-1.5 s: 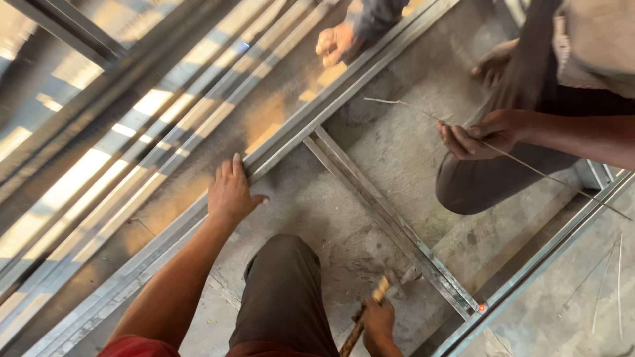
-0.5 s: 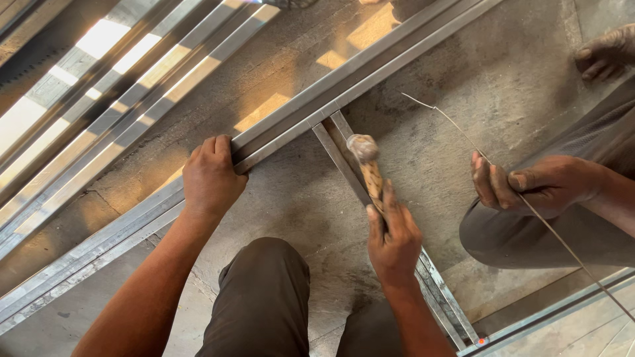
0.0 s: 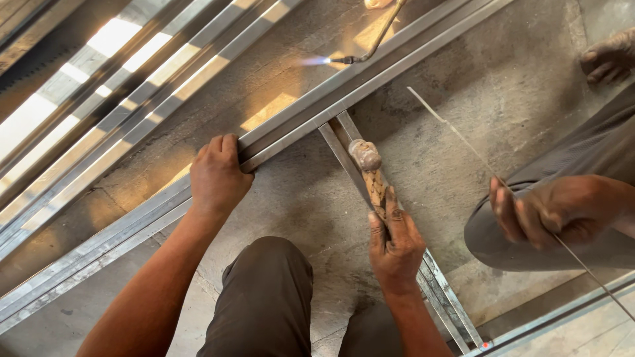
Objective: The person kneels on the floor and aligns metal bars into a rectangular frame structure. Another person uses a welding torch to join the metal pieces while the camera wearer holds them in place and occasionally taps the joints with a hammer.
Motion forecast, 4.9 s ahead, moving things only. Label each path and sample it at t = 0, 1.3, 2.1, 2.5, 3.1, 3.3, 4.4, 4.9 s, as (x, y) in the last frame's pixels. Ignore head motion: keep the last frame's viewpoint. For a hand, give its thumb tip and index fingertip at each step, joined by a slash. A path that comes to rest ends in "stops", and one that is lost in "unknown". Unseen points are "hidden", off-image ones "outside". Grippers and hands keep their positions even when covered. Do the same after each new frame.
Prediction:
ball-peen hammer with patterned wooden handle: (378, 196) (367, 234) (386, 214) (380, 223) (340, 265) (344, 264) (396, 233) (397, 235)
right hand: (370, 214)/(389, 188) (360, 252)/(377, 229) (376, 231)/(397, 214) (370, 240)/(389, 221) (332, 273)/(343, 252) (336, 278)/(351, 253) (384, 225)/(396, 205) (385, 228)/(389, 215)

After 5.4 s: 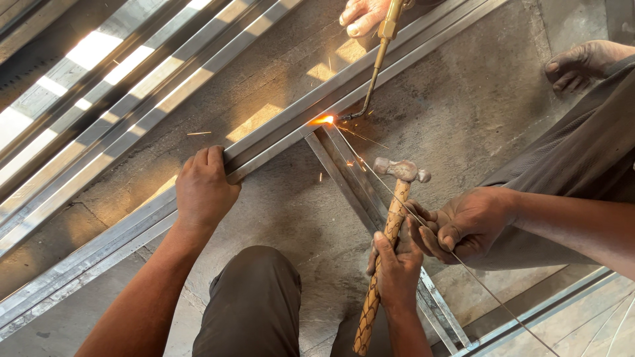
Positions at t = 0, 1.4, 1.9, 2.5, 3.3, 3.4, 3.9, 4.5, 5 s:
ball-peen hammer with patterned wooden handle: (389, 238) (386, 235) (382, 249) (332, 281) (332, 274) stops
left hand: (231, 179)/(219, 156) (234, 178)/(219, 155) (233, 177)/(219, 156) (231, 173)/(220, 155) (223, 161)/(223, 153) (225, 162)/(223, 152) (224, 170)/(221, 155) stops
right hand: (378, 231)/(378, 237) (376, 230)/(377, 236) (370, 246)/(370, 245) (322, 286)/(326, 263) (353, 250)/(389, 233) (356, 232)/(397, 210) (361, 218)/(399, 195) (363, 222)/(404, 201) (362, 219)/(397, 200)

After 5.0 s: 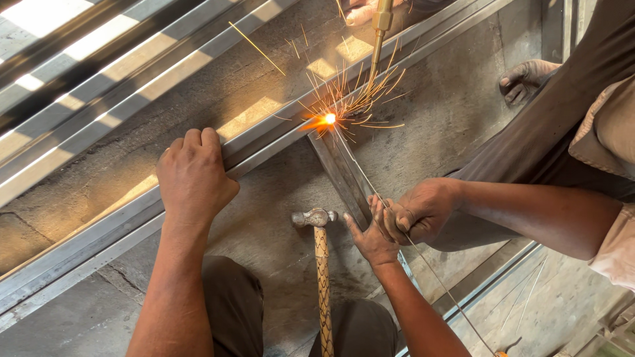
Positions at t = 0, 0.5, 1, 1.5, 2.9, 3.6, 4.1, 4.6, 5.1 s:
right hand: (346, 217)/(378, 197) (346, 218)/(378, 196) (345, 217)/(380, 195) (346, 217)/(379, 194) (346, 217)/(385, 189) (346, 217)/(384, 189) (346, 217)/(382, 188) (346, 217)/(382, 188) (365, 235)/(359, 219)

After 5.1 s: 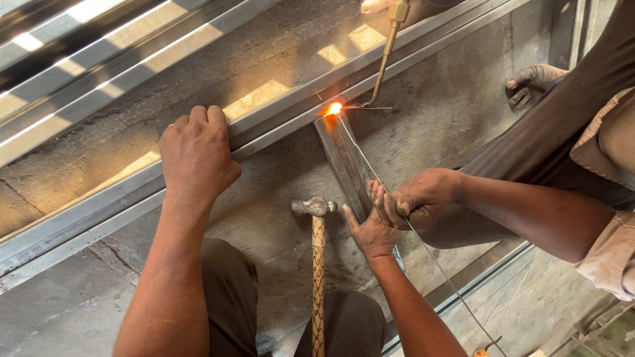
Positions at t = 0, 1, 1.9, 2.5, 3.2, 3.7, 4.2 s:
right hand: (365, 227)/(359, 211) (395, 221)/(405, 225) (374, 204)/(379, 195) (344, 212)/(359, 186) (354, 211)/(359, 192) (357, 214)/(364, 208) (349, 210)/(362, 207)

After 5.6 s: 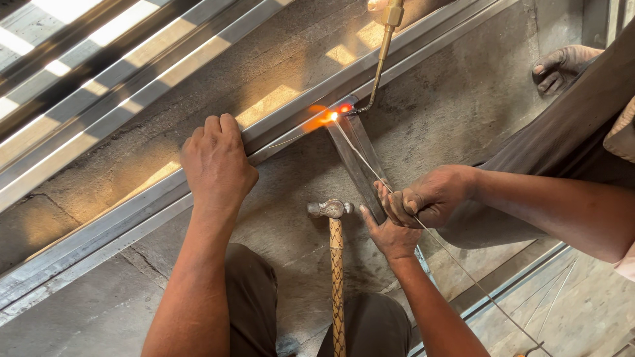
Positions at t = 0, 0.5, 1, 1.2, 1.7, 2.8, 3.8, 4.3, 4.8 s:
left hand: (232, 161)/(231, 142) (231, 159)/(232, 143) (232, 160)/(231, 143) (232, 160)/(232, 144) (231, 159)/(231, 143) (233, 174)/(203, 157) stops
right hand: (410, 213)/(415, 219) (414, 212)/(420, 214) (413, 215)/(415, 220) (412, 214)/(419, 217) (409, 215)/(416, 216) (385, 185)/(381, 185) (352, 201)/(376, 162) (358, 205)/(380, 177) (351, 188)/(385, 156)

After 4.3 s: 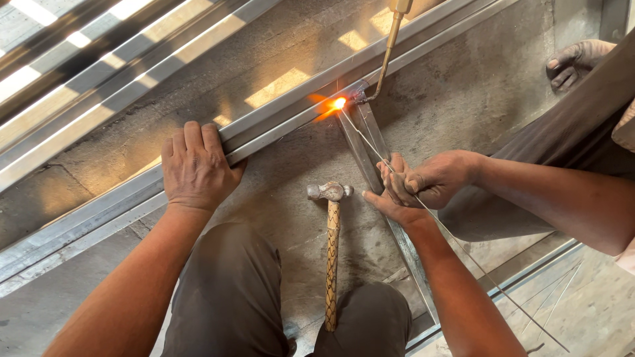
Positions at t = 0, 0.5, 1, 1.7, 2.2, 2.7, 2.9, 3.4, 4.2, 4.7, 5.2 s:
right hand: (364, 193)/(386, 167) (357, 176)/(393, 145) (359, 178)/(385, 151) stops

